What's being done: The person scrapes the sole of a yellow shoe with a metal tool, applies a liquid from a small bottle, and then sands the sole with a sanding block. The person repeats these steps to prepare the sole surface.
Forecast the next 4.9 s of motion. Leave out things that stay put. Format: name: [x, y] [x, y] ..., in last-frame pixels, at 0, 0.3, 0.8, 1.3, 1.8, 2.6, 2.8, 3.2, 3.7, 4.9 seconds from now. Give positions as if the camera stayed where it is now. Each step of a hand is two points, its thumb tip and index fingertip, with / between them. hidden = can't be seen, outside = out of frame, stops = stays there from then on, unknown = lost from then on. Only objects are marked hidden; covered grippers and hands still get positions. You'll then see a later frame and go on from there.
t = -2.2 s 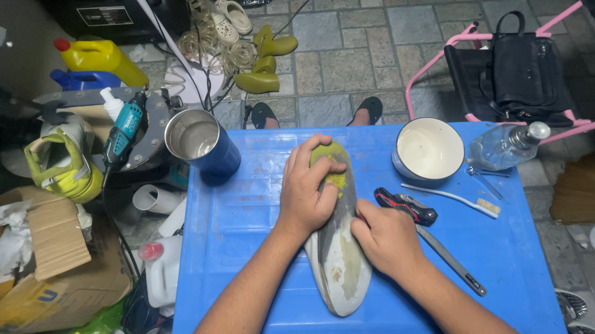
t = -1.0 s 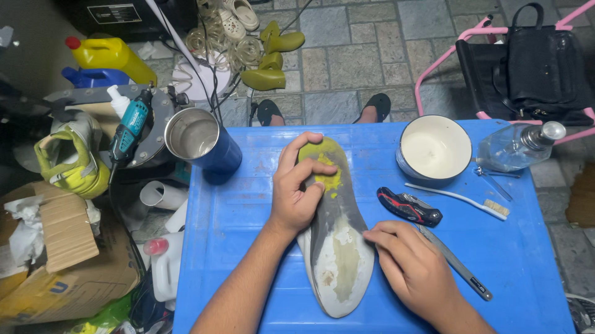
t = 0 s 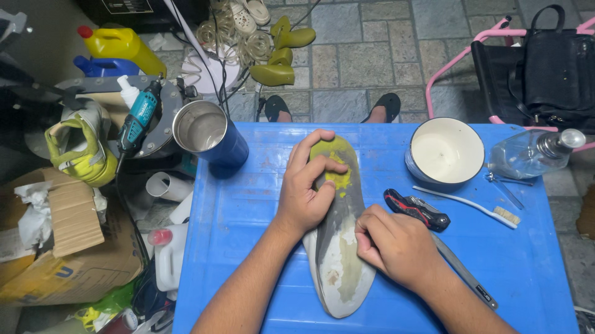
reddish-brown sandpaper piece: hidden hidden hidden hidden hidden hidden hidden [387, 256] hidden [400, 240]
left hand: [328, 184]/[340, 170] [327, 184]/[337, 170] [327, 184]/[338, 170] [330, 185]/[339, 171] [328, 185]/[339, 171] [334, 189]/[340, 175] [334, 188]/[341, 174] [331, 190]/[339, 175] [332, 190]/[340, 174] [355, 207]/[346, 151]
right hand: [361, 235]/[365, 229] [368, 237]/[373, 230] [358, 248]/[364, 237] [359, 240]/[365, 235] [359, 244]/[364, 235] [359, 242]/[364, 236] [363, 243]/[369, 237] [383, 220]/[385, 231] [360, 246]/[356, 234] [394, 248]/[389, 215]

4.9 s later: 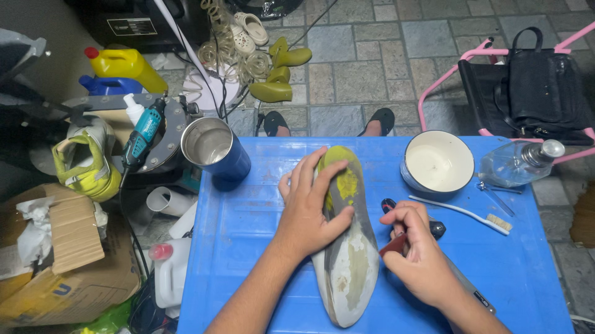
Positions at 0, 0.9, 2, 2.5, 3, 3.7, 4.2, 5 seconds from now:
reddish-brown sandpaper piece: [394, 247] [369, 258] [363, 245] [363, 244] [361, 258] [360, 238] [360, 237] [366, 246]
left hand: [351, 215]/[342, 161] [342, 191]/[324, 158] stops
right hand: [389, 254]/[383, 223] [356, 248]/[359, 252] [350, 236]/[354, 241] [350, 235]/[354, 240] [350, 249]/[355, 252] [346, 231]/[352, 236] [349, 232]/[355, 236] [351, 241]/[355, 246]

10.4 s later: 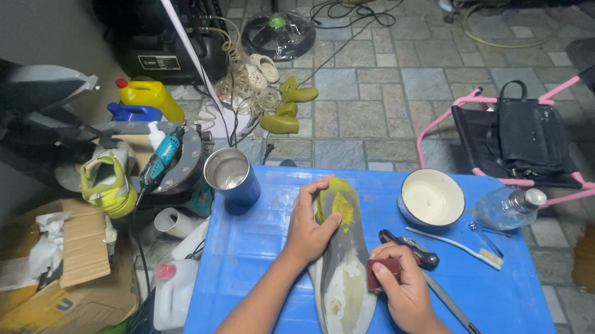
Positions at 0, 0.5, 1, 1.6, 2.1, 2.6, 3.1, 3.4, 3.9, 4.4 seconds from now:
yellow and grey sneaker with worn sole: [341, 259] [343, 262] [338, 266] [365, 261] [348, 260] [347, 258] [331, 262] [326, 257] [343, 257] [346, 259]
reddish-brown sandpaper piece: [384, 272] [369, 258] [366, 261] [399, 260] [383, 258] [381, 251] [365, 262] [360, 255] [368, 250] [376, 237]
left hand: [337, 214]/[325, 185] [340, 216]/[335, 189] [324, 210]/[322, 185] [180, 253]/[174, 234] [248, 250]/[241, 229] [308, 257]/[303, 235] [321, 252]/[313, 228] [333, 286]/[327, 251] [348, 224]/[328, 177] [348, 227]/[330, 178]
right hand: [380, 271]/[379, 264] [372, 275]/[361, 258] [357, 284]/[352, 267] [387, 278]/[385, 258] [372, 280]/[369, 262] [372, 272]/[369, 253] [357, 282]/[353, 264] [354, 275]/[352, 260] [356, 285]/[352, 269] [366, 265]/[356, 247]

